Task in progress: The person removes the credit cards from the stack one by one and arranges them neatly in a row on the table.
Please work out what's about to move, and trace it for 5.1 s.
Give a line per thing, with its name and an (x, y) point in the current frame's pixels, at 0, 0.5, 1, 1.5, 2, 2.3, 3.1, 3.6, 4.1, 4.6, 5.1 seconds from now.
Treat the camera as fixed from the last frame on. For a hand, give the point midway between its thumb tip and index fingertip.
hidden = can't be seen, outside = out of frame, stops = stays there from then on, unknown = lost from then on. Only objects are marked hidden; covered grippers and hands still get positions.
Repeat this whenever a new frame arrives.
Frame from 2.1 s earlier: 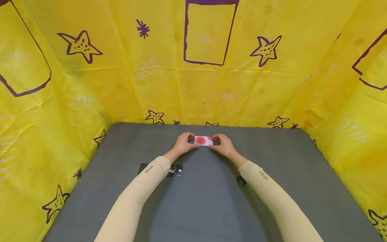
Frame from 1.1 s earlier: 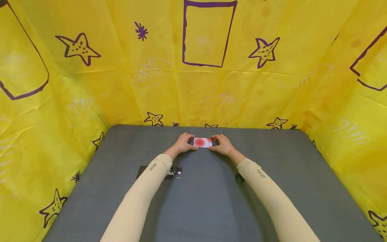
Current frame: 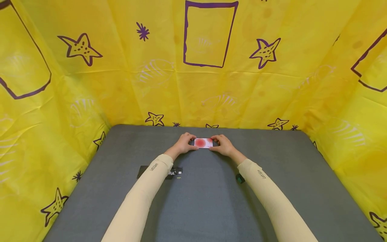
white and red credit card: (204, 143) (203, 143) (204, 141) (203, 142) (203, 145) (203, 148) (201, 157) (200, 162) (198, 166) (196, 171) (195, 173)
left hand: (195, 144) (195, 144) (196, 142) (194, 143) (194, 146) (194, 149) (192, 159) (190, 164) (188, 168) (186, 173) (185, 175)
right hand: (208, 144) (208, 144) (209, 143) (208, 144) (208, 147) (208, 150) (206, 160) (205, 165) (203, 169) (202, 174) (201, 175)

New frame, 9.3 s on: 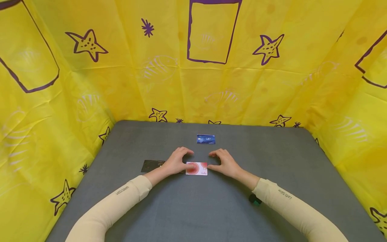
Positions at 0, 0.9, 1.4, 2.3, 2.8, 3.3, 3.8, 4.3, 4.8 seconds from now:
left hand: (193, 161) (195, 151) (197, 146) (198, 141) stops
right hand: (207, 163) (208, 152) (210, 146) (212, 141) stops

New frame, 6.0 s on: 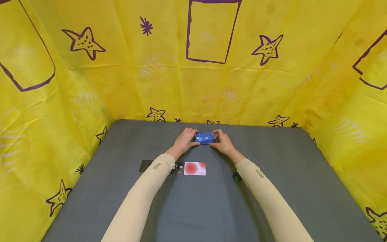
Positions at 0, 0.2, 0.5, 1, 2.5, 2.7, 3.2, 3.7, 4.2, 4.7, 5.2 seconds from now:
blue VIP credit card: (204, 138) (204, 139) (205, 140) (206, 144) (215, 162) (215, 164) (217, 166) stops
left hand: (197, 138) (197, 139) (197, 141) (198, 145) (206, 163) (206, 165) (208, 168) stops
right hand: (210, 139) (210, 139) (210, 141) (211, 146) (220, 164) (221, 166) (223, 169) stops

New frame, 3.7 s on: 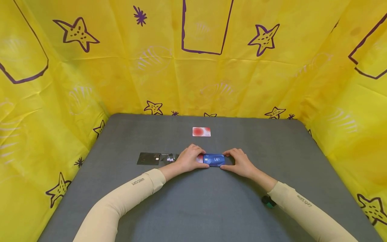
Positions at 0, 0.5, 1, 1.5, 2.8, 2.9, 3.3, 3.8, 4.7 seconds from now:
left hand: (205, 161) (205, 162) (205, 162) (204, 163) (199, 157) (198, 156) (196, 153) (195, 150) (192, 143)
right hand: (220, 163) (220, 163) (220, 163) (220, 163) (212, 157) (212, 156) (209, 154) (208, 150) (205, 145)

